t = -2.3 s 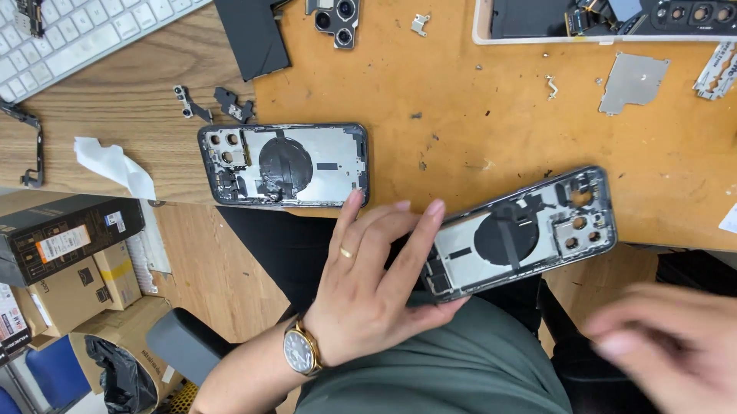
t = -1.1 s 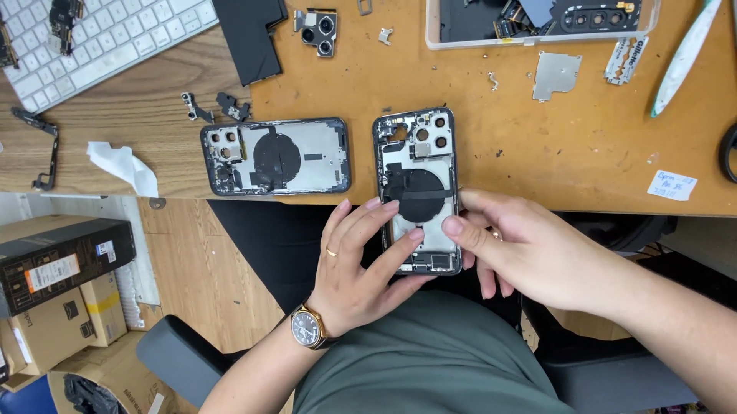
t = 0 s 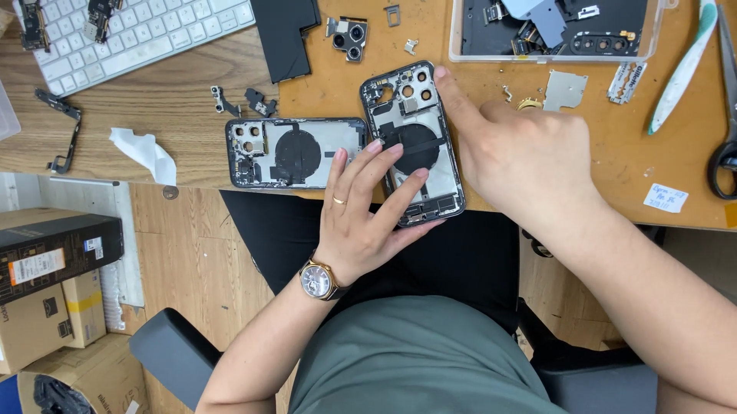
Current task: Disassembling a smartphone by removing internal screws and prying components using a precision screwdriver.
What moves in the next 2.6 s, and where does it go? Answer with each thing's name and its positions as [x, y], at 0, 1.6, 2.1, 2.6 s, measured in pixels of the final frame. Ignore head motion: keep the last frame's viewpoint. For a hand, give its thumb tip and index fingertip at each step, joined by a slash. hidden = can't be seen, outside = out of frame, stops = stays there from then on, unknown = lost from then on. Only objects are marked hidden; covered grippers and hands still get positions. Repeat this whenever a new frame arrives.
smartphone housing with open camera cutout: [412, 144] [375, 139] [377, 134] [382, 143]
left hand: [442, 214]/[423, 172] [396, 198]/[384, 180] [394, 193]/[386, 188] [362, 225]/[390, 210]
right hand: [477, 116]/[439, 70] [432, 26]/[457, 20] [402, 40]/[445, 44] [429, 19]/[437, 11]

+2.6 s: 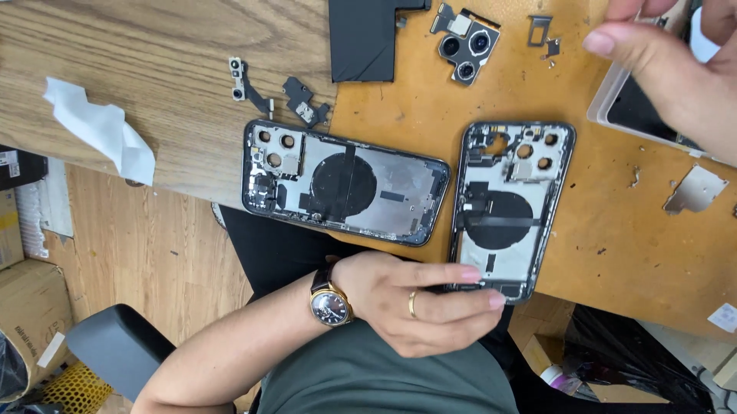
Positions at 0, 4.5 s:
smartphone housing with open camera cutout: [509, 212] [598, 255]
left hand: [467, 332]/[504, 312] [562, 357]/[548, 286]
right hand: [601, 26]/[624, 19] [722, 341]/outside

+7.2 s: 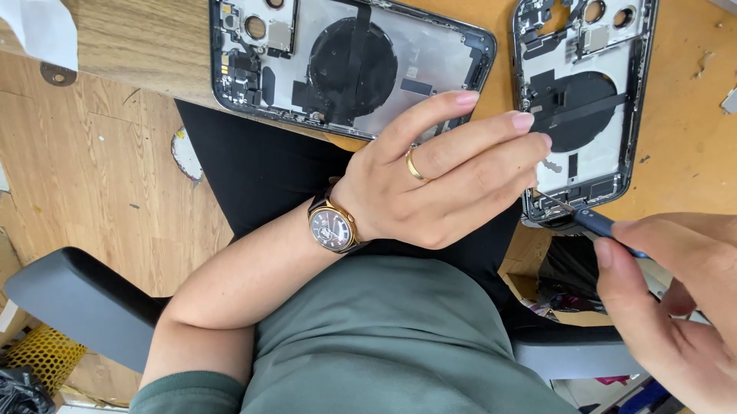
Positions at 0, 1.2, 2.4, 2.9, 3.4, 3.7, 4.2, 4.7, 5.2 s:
smartphone housing with open camera cutout: [579, 101] [575, 101] [566, 21] [566, 21] [575, 99] [571, 104] [584, 101] [578, 104] [566, 112]
blue precision screwdriver: [608, 228] [576, 226] outside outside [702, 184] [672, 230] [686, 253] [689, 251] [692, 237]
left hand: [533, 175]/[542, 153] [532, 167]/[538, 154] outside outside outside [635, 218]/[654, 124] [628, 180]/[626, 107] [627, 181]/[620, 110] [647, 185]/[642, 124]
right hand: [610, 256]/[632, 220] [592, 260]/[571, 212] outside/[705, 260] outside [702, 233]/[647, 242] [699, 250]/[634, 246] [655, 237]/[673, 230] [647, 239]/[667, 222] [690, 251]/[699, 224]

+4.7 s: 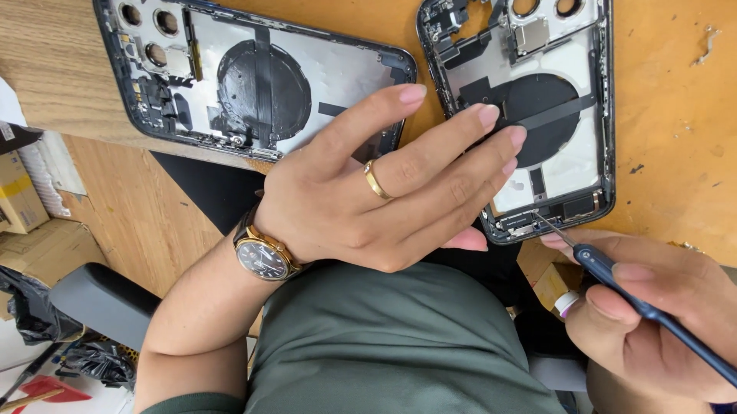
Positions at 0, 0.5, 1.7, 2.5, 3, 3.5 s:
smartphone housing with open camera cutout: [524, 113] [519, 119] [517, 120] [510, 120] [486, 107] [499, 104]
blue precision screwdriver: [639, 301] [660, 278] [631, 273] hidden hidden hidden
left hand: [490, 243]/[512, 144] [541, 237]/[548, 156] [533, 290]/[489, 139] [519, 314]/[549, 162] [563, 338]/[562, 196] [576, 356]/[590, 205]
right hand: [591, 282]/[618, 263] [652, 297]/[673, 261] [655, 300]/[647, 261] unknown

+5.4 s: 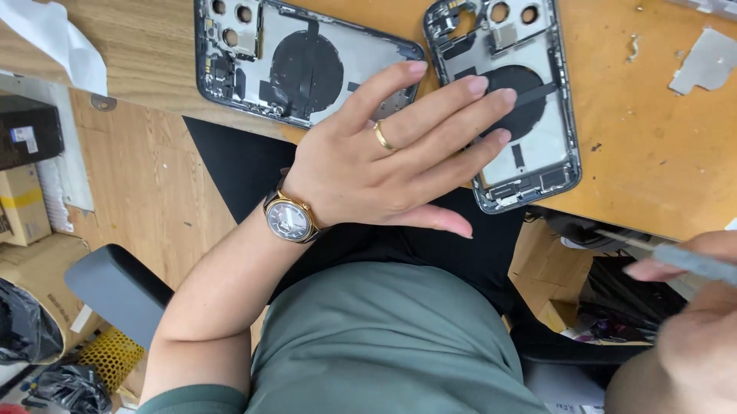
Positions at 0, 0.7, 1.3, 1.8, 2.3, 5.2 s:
smartphone housing with open camera cutout: [507, 98] [475, 72] [471, 88] [470, 100] [470, 94] [571, 66]
gray knurled precision screwdriver: [697, 263] [545, 221] [521, 223] [497, 253] [454, 214] outside
left hand: [481, 249]/[501, 126] [441, 165]/[485, 82] [438, 168]/[477, 87] [432, 146]/[468, 95] [455, 165]/[467, 95] [711, 122]/[714, 140]
right hand: [714, 241]/[616, 256] [555, 261]/[580, 229] [518, 248]/[563, 221] [496, 247]/[499, 243] [504, 256]/[488, 211] outside/[725, 342]

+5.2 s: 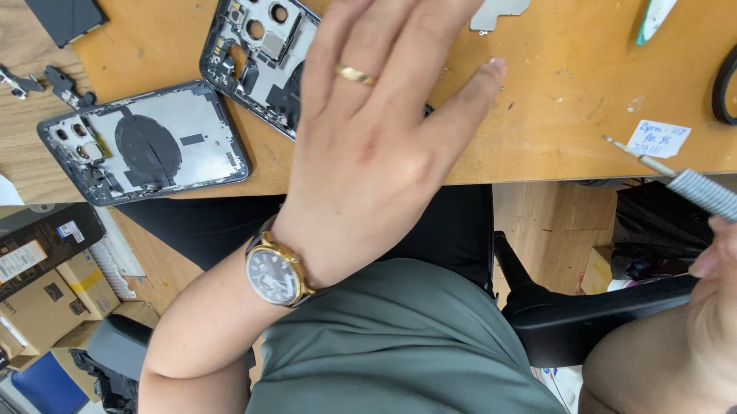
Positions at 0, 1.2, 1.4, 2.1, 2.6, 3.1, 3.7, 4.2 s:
smartphone housing with open camera cutout: [274, 63] [248, 100] [256, 102] [256, 93] [273, 83] [281, 77] [263, 87] [252, 86]
gray knurled precision screwdriver: [702, 192] [433, 240] [416, 213] [435, 208] [634, 157] [545, 151] [547, 156] [525, 154]
left hand: [461, 62]/[474, 80] [256, 169]/[285, 119] [266, 163]/[287, 116] [285, 156]/[288, 116] [303, 137]/[313, 117] [300, 146]/[330, 123] [296, 147]/[300, 116] [278, 153]/[297, 112]
right hand: [731, 246]/[703, 267] [400, 228]/[406, 199] [403, 243]/[442, 198] [490, 268]/[449, 228] [618, 159]/[644, 153] [589, 154]/[529, 106] [588, 163]/[529, 92] [553, 157]/[509, 96]

